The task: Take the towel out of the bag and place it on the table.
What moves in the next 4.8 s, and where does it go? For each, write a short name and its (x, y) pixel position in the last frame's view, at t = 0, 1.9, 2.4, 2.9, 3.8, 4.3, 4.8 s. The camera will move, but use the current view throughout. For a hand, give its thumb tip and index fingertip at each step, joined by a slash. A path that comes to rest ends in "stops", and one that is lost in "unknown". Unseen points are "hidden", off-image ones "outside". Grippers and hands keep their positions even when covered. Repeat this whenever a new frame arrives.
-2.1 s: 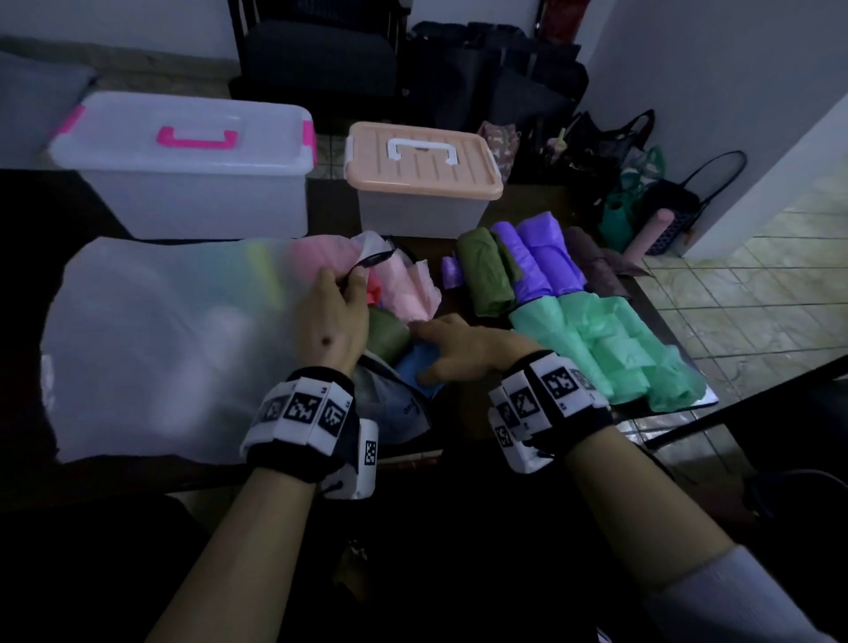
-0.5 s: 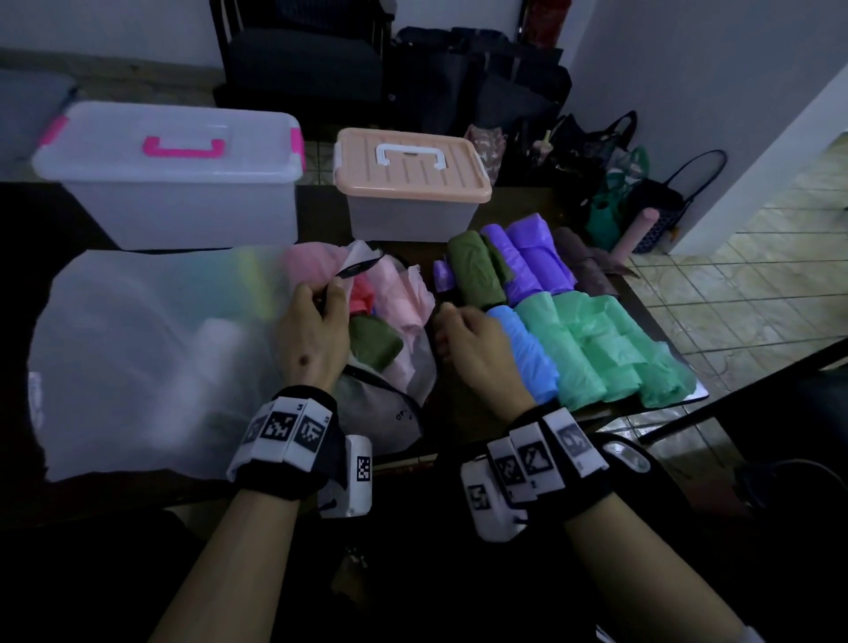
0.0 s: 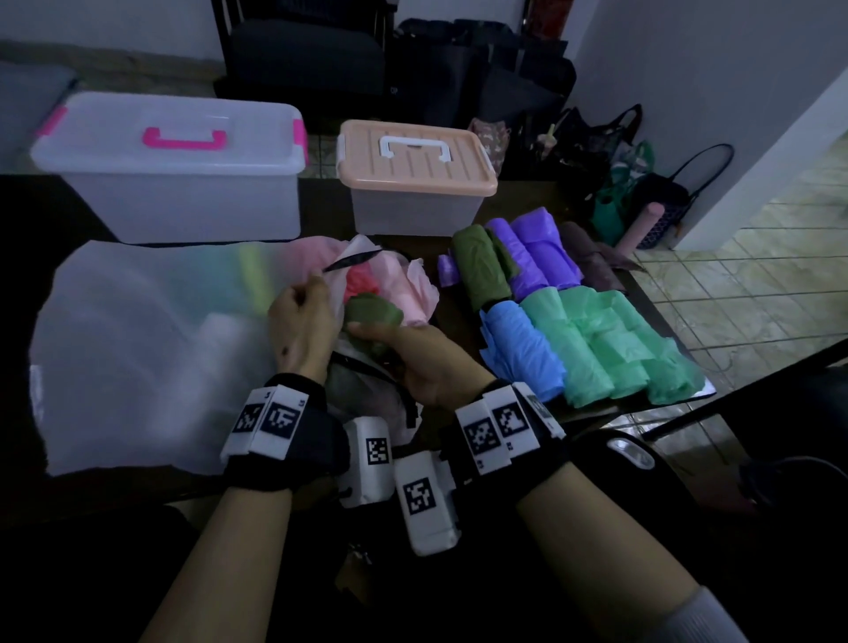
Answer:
olive green rolled towel: (372, 318) (494, 225) (510, 240) stops
red rolled towel: (360, 281) (360, 281) (334, 291) (325, 296) (577, 306) (554, 306) (555, 312)
left hand: (311, 272)/(324, 295) (292, 250)/(312, 271) (260, 254)/(283, 274) (282, 262)/(318, 271) (287, 268)/(317, 283) (288, 273)/(314, 285) (288, 277)/(314, 286)
right hand: (351, 331)/(357, 333) (496, 205)/(515, 197) (321, 281)/(326, 281) (292, 288)/(307, 291) (571, 304)/(576, 315) (543, 322)/(567, 281) (429, 321)/(421, 312)

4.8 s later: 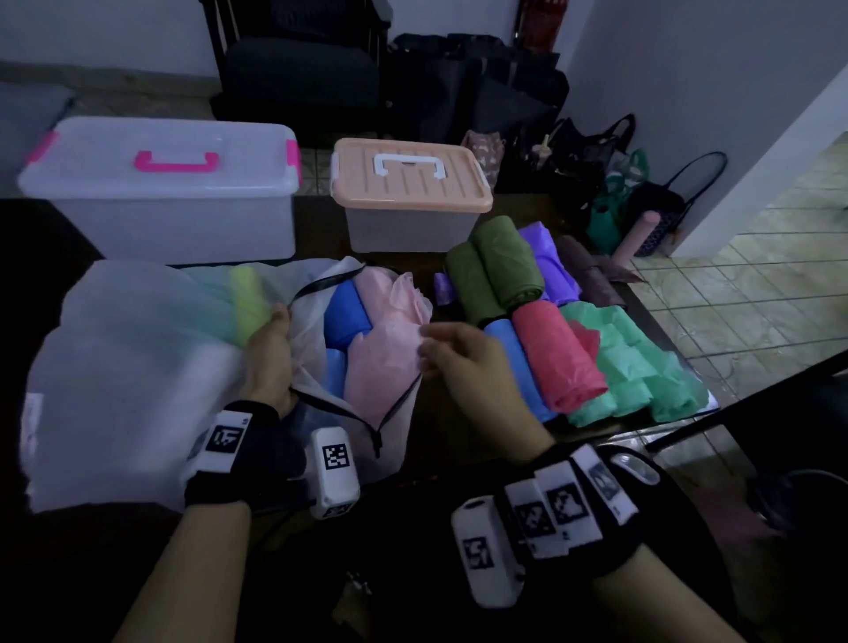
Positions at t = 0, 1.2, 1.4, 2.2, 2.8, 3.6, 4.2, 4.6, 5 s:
pale pink rolled towel: (383, 369) (495, 277) (468, 336) (459, 350) (445, 384) stops
pale pink rolled towel: (394, 297) (394, 297) (394, 297) (394, 297) (373, 297) (431, 251) (421, 279) stops
dark blue rolled towel: (346, 314) (346, 314) (346, 314) (346, 314) (346, 314) (346, 314) (346, 314) (325, 316) (328, 298)
left hand: (282, 301)/(309, 308) (285, 315)/(307, 314) (282, 316)/(299, 312) (282, 315)/(297, 313) (281, 317)/(302, 316) (279, 317)/(296, 313) (234, 294)/(263, 306) (227, 298)/(254, 307) (228, 304)/(260, 308)
right hand: (425, 344)/(418, 334) (468, 269)/(494, 250) (450, 353)/(474, 341) (436, 378)/(474, 387) (369, 324)/(397, 289) (440, 255)/(468, 228) (404, 260)/(410, 261) (322, 316)/(338, 305) (330, 291)/(338, 300)

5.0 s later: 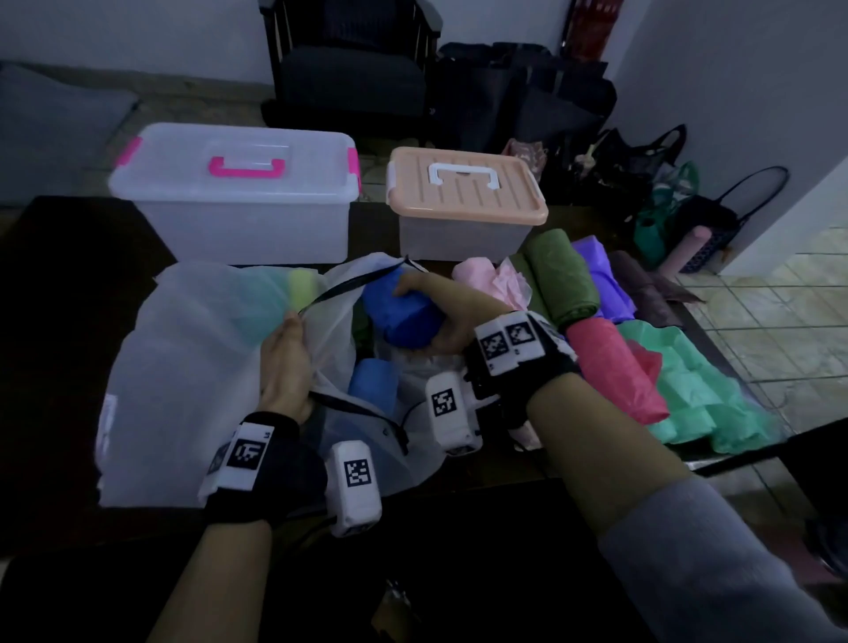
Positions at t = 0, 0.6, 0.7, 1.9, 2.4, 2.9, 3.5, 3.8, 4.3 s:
white mesh zip bag: (252, 382) (255, 386) (253, 385) (245, 383) (257, 386) (257, 380) (261, 378) (304, 382) (343, 379)
dark blue rolled towel: (401, 309) (547, 341) (544, 343) (549, 363) stops
light blue rolled towel: (374, 388) (374, 388) (374, 388) (358, 396) (456, 315) (494, 242) (505, 272) stops
left hand: (290, 307)/(317, 311) (291, 309)/(311, 314) (293, 311)/(313, 314) (278, 334)/(308, 337) (296, 297)/(324, 304) (277, 305)/(304, 312) (211, 282)/(240, 287) (170, 317)/(109, 322) (268, 255)/(282, 300)
right hand: (388, 298)/(392, 307) (528, 380)/(570, 364) (531, 380)/(571, 360) (333, 414)/(343, 403) (453, 286)/(447, 295) (490, 246)/(516, 232) (489, 228)/(513, 233) (492, 256)/(511, 244) (488, 303)/(504, 266)

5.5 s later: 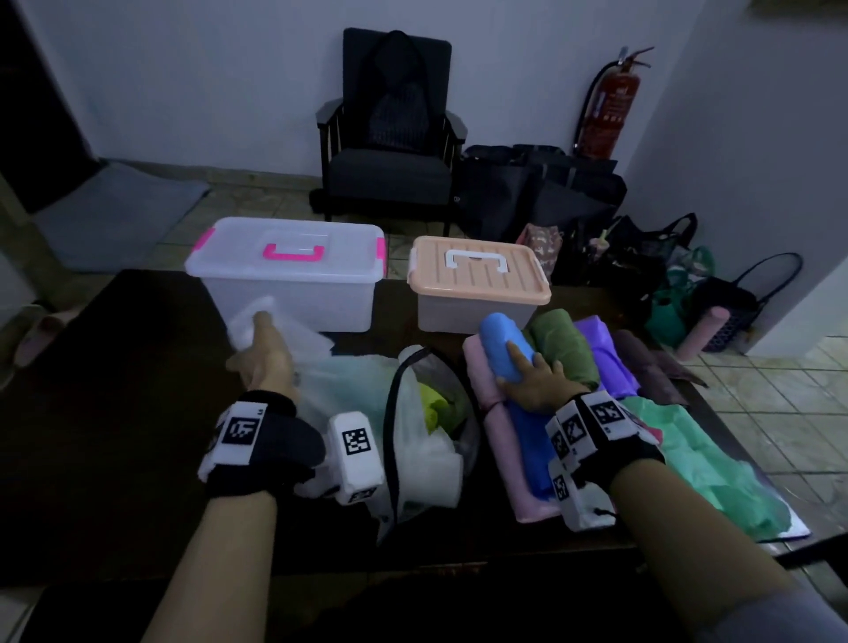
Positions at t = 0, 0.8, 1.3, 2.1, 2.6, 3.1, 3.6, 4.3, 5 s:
white mesh zip bag: (351, 404) (308, 410) (324, 420) (317, 431) (313, 434) (313, 435) (310, 441) (316, 441) (321, 449)
white rolled towel: (427, 475) (427, 475) (397, 484) (622, 318) (611, 350) (617, 357) stops
olive green rolled towel: (436, 461) (436, 461) (436, 461) (436, 461) (436, 461) (436, 461) (398, 470) (518, 319) (531, 331)
left hand: (277, 321)/(261, 353) (413, 348)/(378, 369) (323, 393)/(327, 400) (334, 396)/(339, 411) (334, 396)/(334, 411) (331, 397)/(340, 411) (328, 400)/(339, 407) (323, 400)/(335, 402) (325, 402)/(332, 404)
right hand: (496, 378)/(510, 342) (444, 443)/(430, 405) (410, 508)/(402, 458) (615, 322)/(629, 339) (610, 347)/(635, 353) (610, 322)/(626, 337) (416, 516)/(388, 445) (495, 313)/(511, 308) (515, 331)/(543, 324)

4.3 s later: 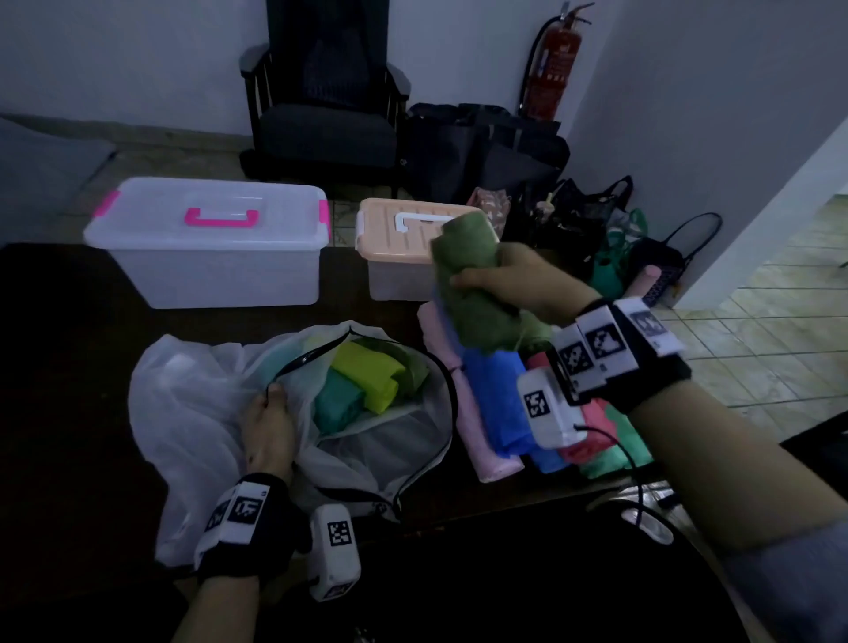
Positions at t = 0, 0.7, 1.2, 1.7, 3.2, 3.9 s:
olive green rolled towel: (474, 281) (487, 294) (501, 306) stops
olive green rolled towel: (408, 369) (408, 369) (408, 369) (386, 376) (553, 387) (553, 387)
lime yellow rolled towel: (368, 374) (368, 374) (368, 374) (368, 374) (377, 361) (480, 333)
left hand: (270, 380)/(284, 381) (272, 382)/(280, 384) (258, 373)/(269, 379) (268, 370)/(280, 376) (291, 378)/(300, 388) (287, 375)/(291, 391)
right hand: (450, 277)/(466, 271) (470, 295)/(497, 287) (402, 364)/(391, 353) (382, 407)/(400, 383) (367, 386)/(379, 376) (497, 336)/(485, 330)

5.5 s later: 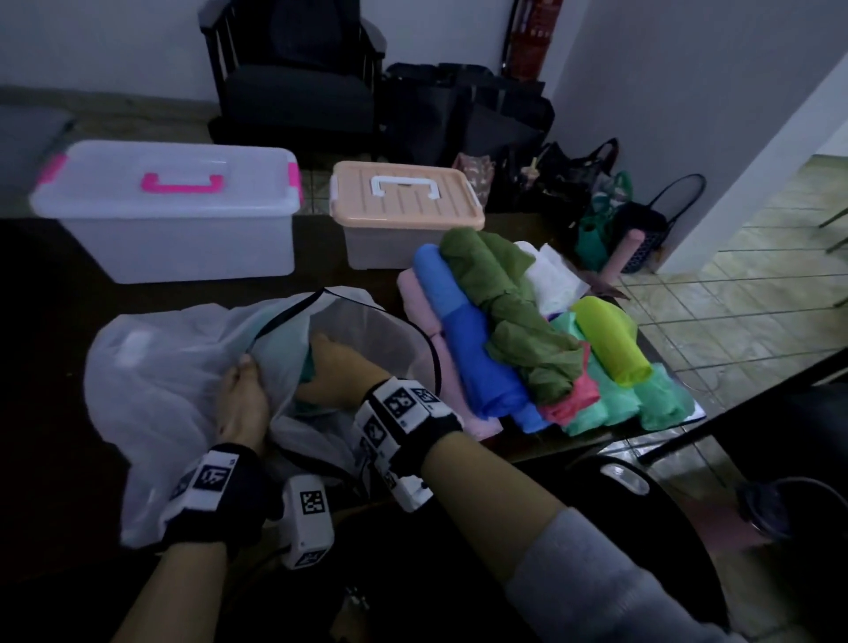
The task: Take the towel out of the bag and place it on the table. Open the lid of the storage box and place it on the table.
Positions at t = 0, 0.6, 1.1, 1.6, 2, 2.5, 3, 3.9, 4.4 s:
white mesh zip bag: (232, 404) (235, 395) (237, 388) (235, 389) (247, 381) (253, 391) (201, 381) (36, 413) outside
teal rolled towel: (305, 371) (406, 325) (602, 307) (586, 321) (584, 325) (584, 325) (584, 325) hidden hidden
right hand: (290, 393)/(311, 344) (437, 329)/(424, 328) (600, 338)/(630, 311) (577, 349)/(599, 332) (570, 302)/(597, 276) (362, 318)/(377, 285) (190, 407)/(188, 352) (136, 247)/(129, 238) (181, 218)/(129, 189)

